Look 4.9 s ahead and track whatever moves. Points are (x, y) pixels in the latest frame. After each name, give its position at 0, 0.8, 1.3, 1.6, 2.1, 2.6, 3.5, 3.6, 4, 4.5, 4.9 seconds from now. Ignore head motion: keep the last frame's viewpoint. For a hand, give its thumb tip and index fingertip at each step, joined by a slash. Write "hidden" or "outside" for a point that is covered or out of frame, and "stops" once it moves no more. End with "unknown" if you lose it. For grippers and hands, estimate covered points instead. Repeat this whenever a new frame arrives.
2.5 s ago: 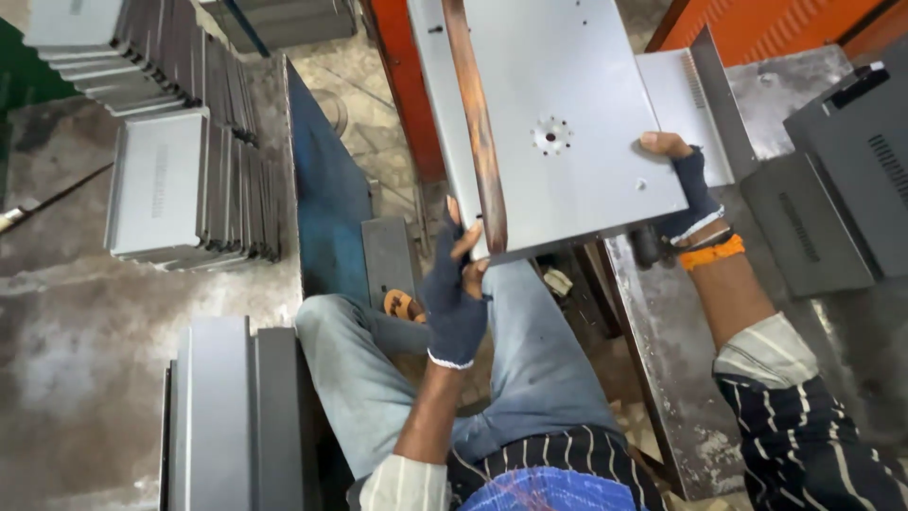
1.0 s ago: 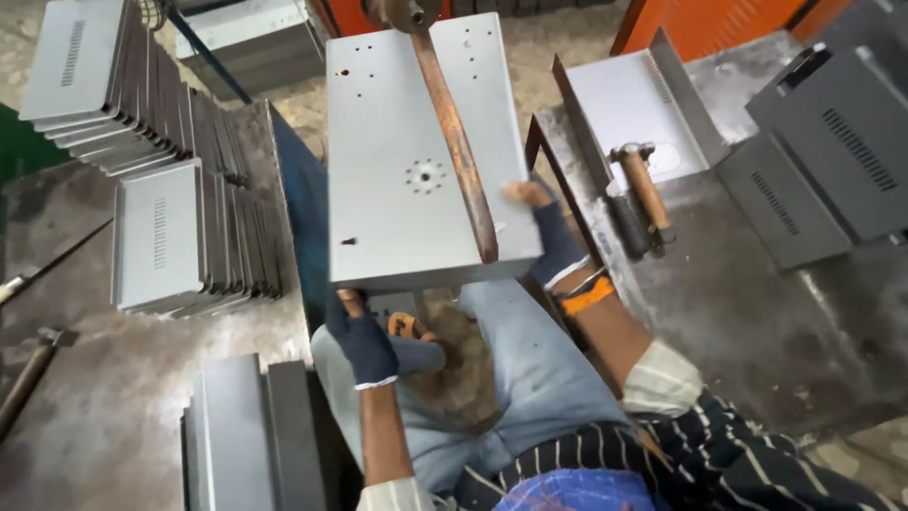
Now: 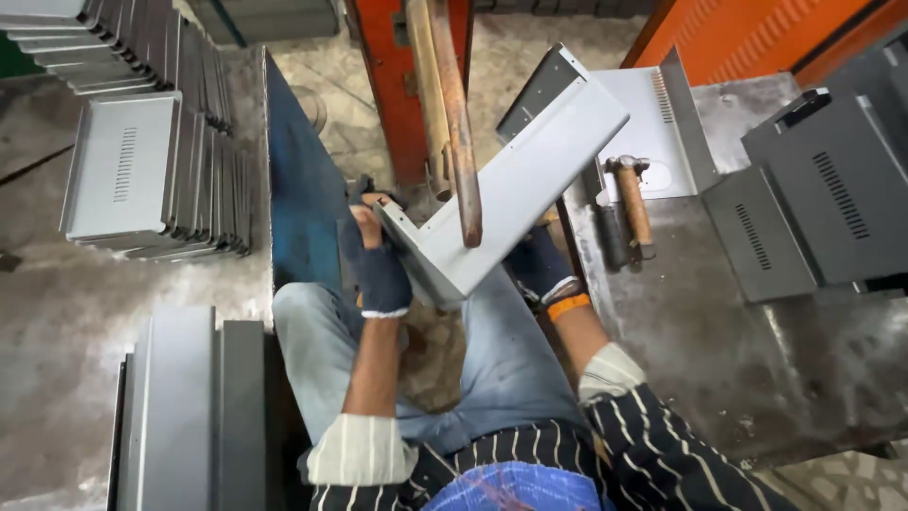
grey sheet-metal enclosure with vented end: (504, 177) (563, 187) (575, 189) (575, 185) (571, 180) (557, 159) (463, 294) (482, 311) (345, 243) (320, 216) (312, 228)
left hand: (372, 212)/(381, 207) (458, 259)/(432, 187) (461, 265)/(437, 197) (460, 261)/(437, 198) (453, 251)/(424, 194) (408, 214)/(420, 180) (338, 293)/(361, 298) (348, 267)/(369, 291) (419, 202)/(389, 223) (389, 186)/(371, 197) (386, 206)/(365, 207)
right hand: (520, 223)/(515, 225) (502, 159)/(532, 184) (504, 165)/(538, 190) (501, 167)/(539, 185) (498, 168)/(532, 180) (487, 152)/(518, 163) (566, 233)/(528, 238) (595, 230)/(537, 225) (489, 272)/(495, 204) (461, 257)/(477, 179) (466, 254)/(471, 183)

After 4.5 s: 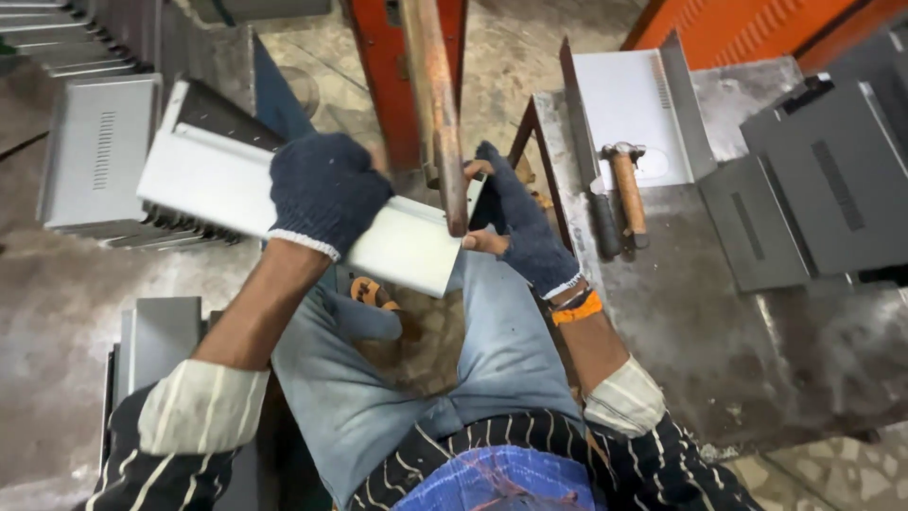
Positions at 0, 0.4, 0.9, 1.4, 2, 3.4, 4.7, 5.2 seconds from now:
grey sheet-metal enclosure with vented end: (312, 199) (304, 211) (303, 208) (312, 213) (319, 167) (474, 349) hidden hidden
left hand: (385, 168)/(365, 179) (381, 189)/(359, 189) (384, 172)/(362, 184) (388, 186)/(369, 185) (397, 127)/(375, 139) (557, 295)/(523, 324) (671, 275)/(654, 283) (318, 287)/(309, 271)
right hand: (458, 244)/(476, 163) (464, 241)/(471, 167) (460, 241)/(468, 166) (463, 237)/(471, 160) (481, 162)/(471, 140) (626, 230)/(602, 257) (797, 235)/(793, 211) (367, 321)/(363, 306)

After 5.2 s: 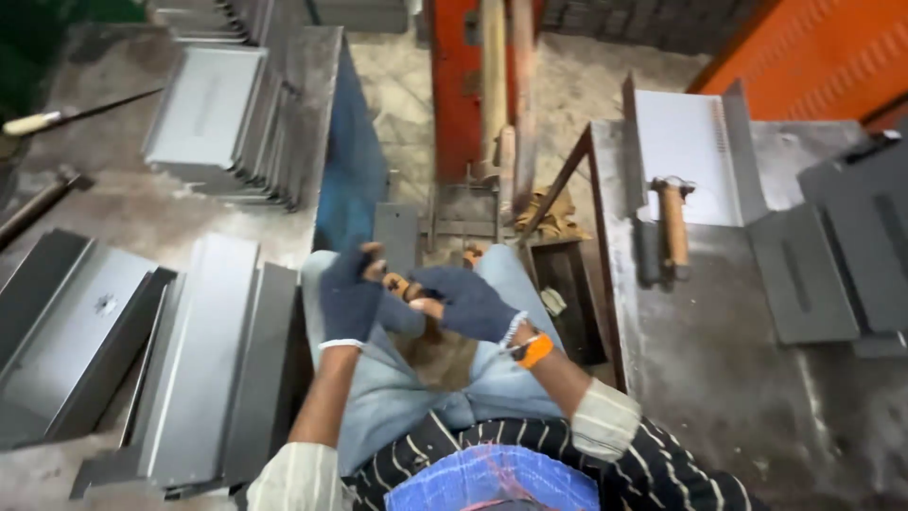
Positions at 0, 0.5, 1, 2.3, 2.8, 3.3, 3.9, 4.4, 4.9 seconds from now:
grey U-shaped sheet-metal chassis: (201, 358) (204, 351) (179, 178) (593, 195) (599, 194) (579, 190) (575, 188) (593, 158) (602, 120)
small grey vented end panel: (206, 106) (206, 106) (206, 106) (213, 113) (344, 102) (445, 243) (446, 235) (474, 198) (485, 152)
left hand: (378, 266)/(373, 250) (256, 329)/(170, 302) (308, 269)/(289, 213) (286, 124)/(259, 88) (311, 127)/(326, 132) (432, 254)/(462, 275) (436, 236)/(476, 231) (503, 278)/(458, 203) (522, 253)/(471, 158)
right hand: (419, 304)/(418, 290) (346, 316)/(335, 275) (329, 287)/(378, 156) (541, 294)/(544, 268) (539, 314)/(544, 281) (537, 316)/(539, 273) (533, 304)/(537, 274) (571, 240)/(562, 228) (574, 206)/(563, 195)

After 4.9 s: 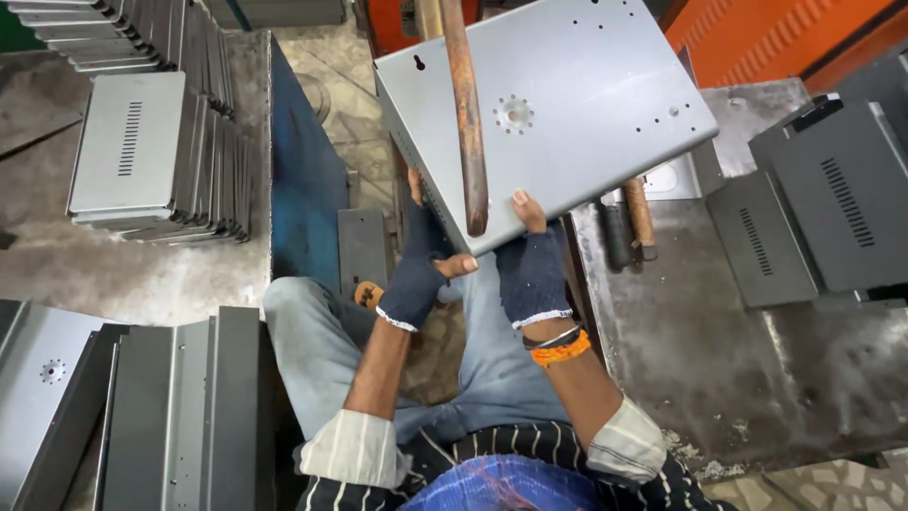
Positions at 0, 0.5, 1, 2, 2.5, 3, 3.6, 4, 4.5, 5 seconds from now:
grey U-shaped sheet-metal chassis: (539, 114) (538, 114) (538, 110) (543, 137) (545, 128) (545, 119) (543, 119) (551, 134) (547, 105) (541, 111)
small grey vented end panel: (421, 170) (419, 168) (416, 173) (532, 261) (527, 255) (524, 250) (525, 249) (535, 267) (556, 237) (562, 241)
left hand: (479, 264)/(410, 167) (476, 261)/(409, 169) (478, 272)/(405, 183) (425, 229)/(442, 195) (420, 220)/(442, 197) (419, 224)/(438, 197) (412, 225)/(435, 200) (422, 234)/(442, 214) (457, 235)/(449, 199) (459, 246)/(450, 213)
right hand: (524, 204)/(512, 192) (519, 196)/(507, 187) (523, 211)/(513, 202) (624, 184)/(620, 152) (625, 187)/(624, 158) (626, 189)/(613, 164) (622, 187)/(603, 168) (625, 198)/(618, 169) (635, 156)/(609, 148) (634, 160)/(602, 152)

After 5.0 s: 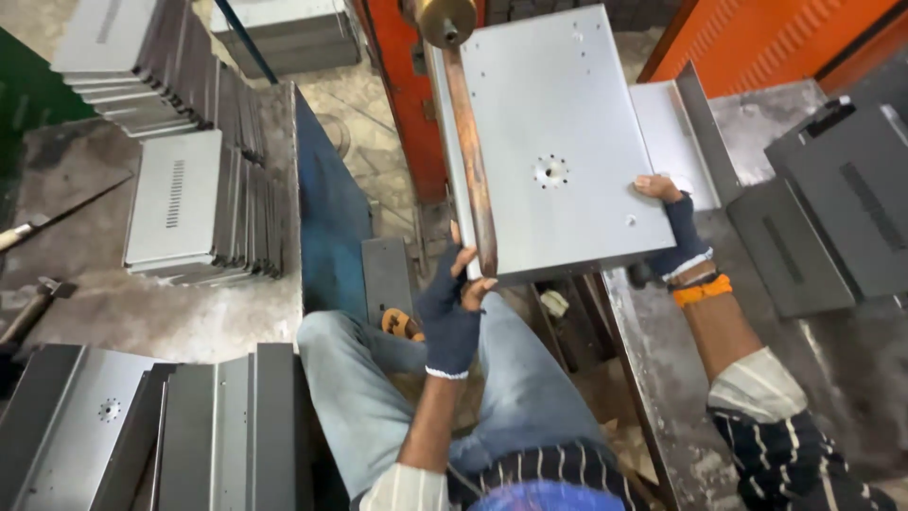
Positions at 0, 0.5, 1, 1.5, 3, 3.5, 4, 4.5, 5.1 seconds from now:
grey U-shaped sheet-metal chassis: (550, 149) (515, 147) (482, 155) (431, 168) (504, 248) (498, 236) (492, 247) (488, 245) (489, 230)
small grey vented end panel: (579, 268) (518, 272) (485, 282) (426, 289) (446, 324) (451, 328) stops
ball-peen hammer with wooden handle: (670, 222) (670, 222) (670, 222) (670, 222) (658, 205) (566, 401) (578, 375) (592, 323) (524, 312)
left hand: (480, 278)/(470, 247) (432, 277)/(414, 244) (390, 286)/(380, 267) (349, 287)/(354, 280) (372, 260)/(408, 281) (371, 283)/(410, 290) (368, 294)/(407, 303) (371, 287)/(413, 309) (371, 289)/(417, 298)
right hand: (643, 188)/(612, 182) (608, 201)/(601, 195) (565, 205)/(540, 200) (510, 212)/(501, 202) (643, 221)/(661, 223) (551, 394)/(573, 335) (560, 384)/(566, 317) (580, 341)/(571, 277) (528, 325)/(520, 274)

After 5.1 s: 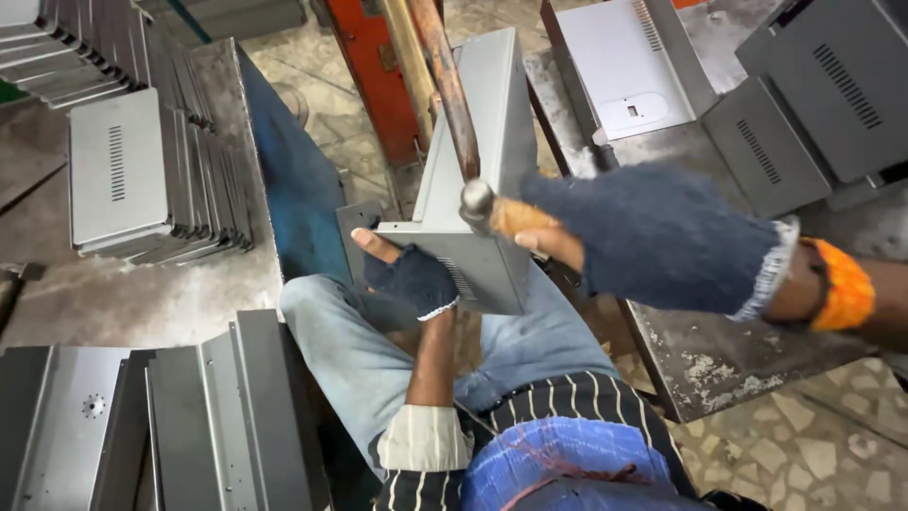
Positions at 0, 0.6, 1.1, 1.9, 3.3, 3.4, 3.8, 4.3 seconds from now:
grey U-shaped sheet-metal chassis: (475, 159) (474, 159) (479, 158) (477, 160) (513, 195) (511, 203) (563, 133) (585, 121)
small grey vented end panel: (451, 270) (455, 268) (459, 268) (452, 270) (413, 221) (416, 213) (445, 194) (456, 192)
ball-peen hammer with wooden handle: (528, 221) (550, 257) (539, 231) (548, 243) (642, 114) (648, 105) hidden hidden
left hand: (359, 234)/(407, 242) (361, 242)/(407, 244) (366, 238)/(407, 242) (369, 238)/(406, 234) (418, 181)/(380, 143) (424, 180)/(390, 135) (463, 197)/(423, 128) (482, 208)/(437, 141)
right hand: (531, 241)/(516, 193) (552, 260)/(541, 246) (530, 244)/(530, 209) (542, 252)/(538, 216) (620, 72)/(617, 68) (541, 105)/(537, 89) (493, 105)/(525, 134) (503, 103)/(543, 123)

